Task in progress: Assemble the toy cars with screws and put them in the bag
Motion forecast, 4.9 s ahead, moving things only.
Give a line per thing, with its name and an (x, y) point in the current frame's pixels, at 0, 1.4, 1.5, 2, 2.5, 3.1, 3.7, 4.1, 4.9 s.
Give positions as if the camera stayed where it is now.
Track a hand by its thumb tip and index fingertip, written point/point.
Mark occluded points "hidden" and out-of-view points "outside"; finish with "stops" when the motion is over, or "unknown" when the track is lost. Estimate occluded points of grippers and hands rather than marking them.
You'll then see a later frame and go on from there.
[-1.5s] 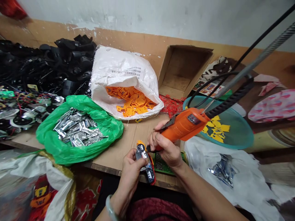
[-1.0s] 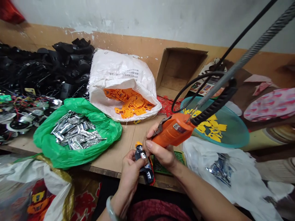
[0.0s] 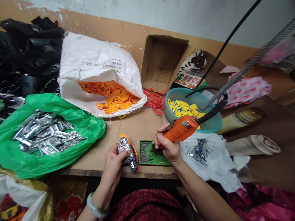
orange electric screwdriver: (181, 130) (159, 128) (156, 129) (170, 117) (163, 86) stops
orange, yellow and red toy car body: (130, 150) (132, 150) (131, 150) (125, 150) (115, 151) (92, 176) (77, 180) (83, 173) (115, 155)
black toy car chassis: (128, 155) (129, 156) (128, 155) (121, 156) (112, 160) (102, 173) (88, 172) (96, 170) (126, 160)
small chrome trim piece: hidden hidden hidden hidden hidden hidden hidden (92, 126) (127, 143)
left hand: (130, 150)/(127, 147) (131, 150)/(128, 148) (131, 150)/(128, 149) (124, 151)/(122, 145) (110, 157)/(114, 145) (89, 182)/(95, 163) (67, 198)/(82, 169) (79, 177)/(88, 162) (118, 155)/(118, 146)
right hand: (158, 135)/(161, 131) (137, 139)/(140, 132) (133, 142)/(138, 136) (146, 126)/(147, 121) (124, 156)/(125, 137) (98, 146)/(94, 145) (76, 135)/(77, 136) (88, 122)/(92, 124) (125, 139)/(127, 138)

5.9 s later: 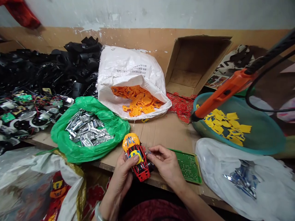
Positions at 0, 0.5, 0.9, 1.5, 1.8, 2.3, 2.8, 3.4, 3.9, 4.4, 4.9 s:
orange electric screwdriver: (222, 95) (222, 95) (222, 95) (222, 95) (222, 95) (222, 95) (222, 95) (222, 95) (222, 95) (222, 95) (238, 110)
orange, yellow and red toy car body: (136, 157) (129, 156) (131, 157) (135, 160) (134, 160) (133, 159) (131, 158) (129, 154) (125, 154) (133, 155) (144, 161)
black toy car chassis: (147, 162) (140, 160) (142, 160) (145, 164) (144, 163) (142, 160) (139, 157) (137, 150) (133, 150) (142, 154) (151, 165)
small chrome trim piece: (148, 152) (143, 154) (148, 151) (142, 149) (140, 150) (140, 151) (140, 155) (136, 155) (133, 155) (140, 156) (148, 163)
left hand: (139, 153)/(139, 147) (131, 154)/(133, 148) (135, 155)/(133, 147) (138, 157)/(137, 149) (138, 156)/(136, 148) (136, 157)/(135, 148) (133, 159)/(131, 144) (141, 157)/(136, 147) (133, 157)/(130, 144) (145, 159)/(143, 151) (153, 160)/(152, 155)
right hand: (147, 154)/(148, 151) (143, 158)/(138, 149) (149, 150)/(146, 145) (151, 152)/(142, 148) (146, 155)/(138, 152) (143, 156)/(137, 150) (143, 159)/(140, 149) (142, 160)/(134, 155) unknown

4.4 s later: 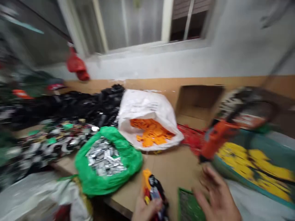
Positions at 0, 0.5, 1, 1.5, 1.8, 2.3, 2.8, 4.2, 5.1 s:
orange electric screwdriver: (217, 139) (229, 148) (285, 206) (269, 201) (267, 200) (245, 173) (206, 163) (259, 191) (277, 209)
orange, yellow and red toy car body: (148, 193) (161, 204) (163, 202) (164, 204) (164, 203) (164, 204) (162, 204) (163, 203) (164, 203)
black toy car chassis: (158, 193) (169, 211) (170, 207) (171, 209) (172, 208) stops
small chrome trim piece: (155, 195) (166, 207) (168, 203) (168, 205) (169, 205) (168, 204) stops
left hand: (161, 200)/(159, 190) (171, 203)/(169, 197) (173, 201)/(169, 194) (174, 202)/(169, 196) (174, 203)/(169, 195) (173, 200)/(169, 194) (171, 199)/(168, 191) (173, 199)/(169, 193) (173, 200)/(169, 194)
right hand: (202, 182)/(217, 168) (207, 156)/(212, 147) (233, 196)/(235, 191) (226, 194)/(227, 189) (223, 195)/(226, 190) (213, 171)/(212, 166) (184, 166)/(184, 161) (220, 188)/(222, 183) (230, 201)/(233, 195)

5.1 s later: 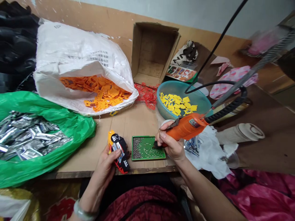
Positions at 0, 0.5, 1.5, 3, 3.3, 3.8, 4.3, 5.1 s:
orange electric screwdriver: (185, 128) (177, 116) (157, 124) (150, 58) stops
orange, yellow and red toy car body: (114, 153) (115, 154) (112, 154) (97, 154) (96, 156) (97, 154) (112, 141) (122, 132)
black toy car chassis: (121, 152) (121, 152) (119, 153) (106, 152) (104, 153) (92, 161) (90, 162) (99, 151)
small chrome trim piece: (118, 151) (119, 151) (117, 151) (108, 148) (106, 150) hidden hidden hidden
left hand: (122, 148)/(121, 144) (120, 147)/(120, 143) (119, 147)/(120, 142) (87, 149)/(93, 143) (86, 153)/(92, 147) (85, 157)/(91, 151) (78, 158)/(84, 154) (96, 150)/(92, 141)
right hand: (161, 132)/(164, 128) (145, 127)/(147, 121) (123, 140)/(129, 133) (106, 156)/(104, 144) (102, 157)/(103, 147) (95, 169)/(95, 144) (109, 136)/(107, 135) (129, 123)/(120, 123)

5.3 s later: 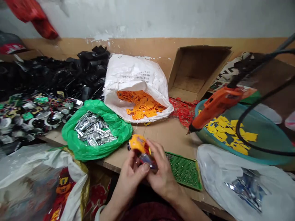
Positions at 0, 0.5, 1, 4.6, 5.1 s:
orange, yellow and red toy car body: (142, 152) (89, 189) hidden hidden hidden
left hand: (148, 161)/(143, 145) (84, 187)/(94, 169) (46, 200)/(29, 190) unknown
right hand: (144, 163)/(145, 140) (157, 170)/(154, 158) (154, 170)/(150, 163) unknown

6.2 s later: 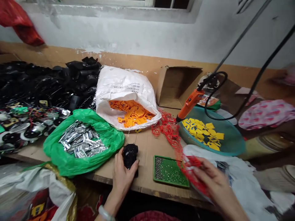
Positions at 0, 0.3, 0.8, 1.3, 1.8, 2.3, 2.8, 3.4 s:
black toy car chassis: (130, 157) (130, 153) (129, 148) (131, 153) (133, 160) (130, 158) (129, 157) (128, 162)
red plastic roll cage: hidden (156, 156) (142, 169) (146, 150) (139, 154) (133, 154) (130, 156) (128, 161)
left hand: (135, 158)/(124, 147) (134, 158)/(124, 147) (137, 161)/(137, 156) (128, 152)/(125, 146) (132, 154)/(131, 154) (132, 156)/(132, 151) (130, 150)/(129, 147) (130, 155)/(127, 151)

